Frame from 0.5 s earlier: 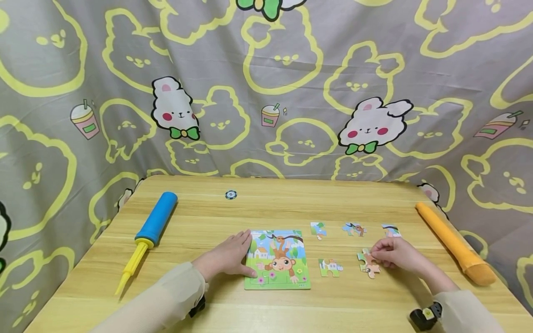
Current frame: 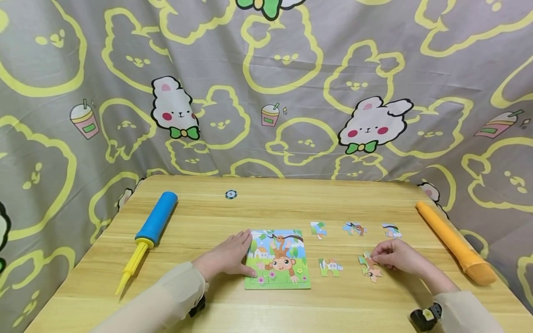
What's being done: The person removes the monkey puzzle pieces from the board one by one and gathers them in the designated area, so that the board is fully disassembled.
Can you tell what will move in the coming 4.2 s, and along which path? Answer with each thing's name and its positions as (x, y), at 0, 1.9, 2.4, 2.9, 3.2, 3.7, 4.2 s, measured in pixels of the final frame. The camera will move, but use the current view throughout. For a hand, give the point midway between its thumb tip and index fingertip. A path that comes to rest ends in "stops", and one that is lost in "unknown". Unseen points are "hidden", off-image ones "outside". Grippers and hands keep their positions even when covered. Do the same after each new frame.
monkey ear and tree puzzle piece: (294, 254) (294, 254) (294, 254) (292, 254) (294, 254) (295, 255) (315, 245)
right hand: (374, 261) (294, 259) (293, 258) (292, 259) (294, 263) (295, 261) (321, 248)

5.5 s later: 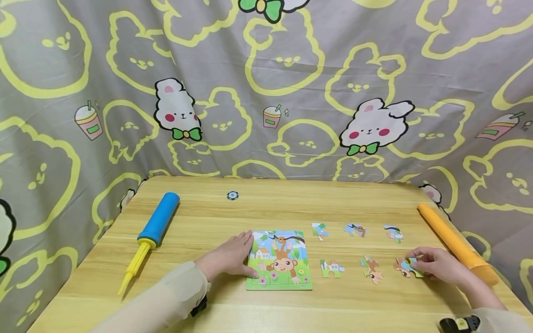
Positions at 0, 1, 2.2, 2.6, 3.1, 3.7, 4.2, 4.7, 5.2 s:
corner puzzle piece with two flowers: (261, 276) (261, 276) (261, 276) (261, 276) (260, 274) (259, 272) (262, 273) (293, 275) (335, 304)
right hand: (412, 263) (412, 257) (280, 267) (264, 272) (261, 274) (261, 273) (264, 265) (296, 268) (335, 296)

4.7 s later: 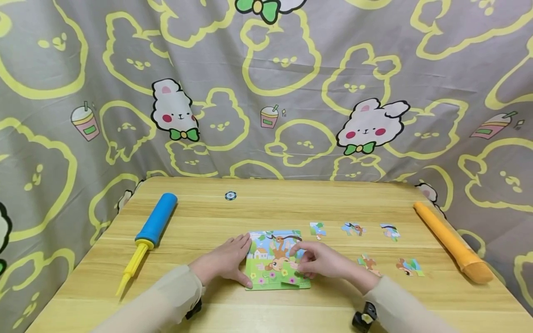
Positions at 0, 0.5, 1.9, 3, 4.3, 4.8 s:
corner puzzle piece with two flowers: (291, 274) (332, 302) (340, 318) stops
grass edge puzzle piece with pink flower: (274, 277) (274, 277) (274, 277) (274, 277) (279, 274) (289, 269)
right hand: (294, 267) (333, 294) (331, 298) (283, 276) (282, 269) (296, 263)

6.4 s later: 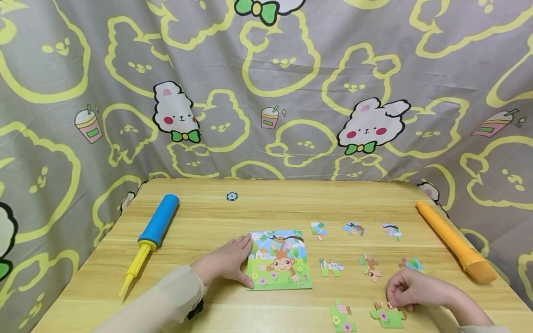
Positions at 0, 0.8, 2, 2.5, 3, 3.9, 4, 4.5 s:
corner puzzle piece with monkey paw: (300, 275) (300, 275) (300, 275) (298, 269) (298, 269) (335, 265) (346, 266) hidden
right hand: (397, 307) (350, 267) (295, 270) (296, 272) (299, 264) (342, 257) (352, 257) unknown

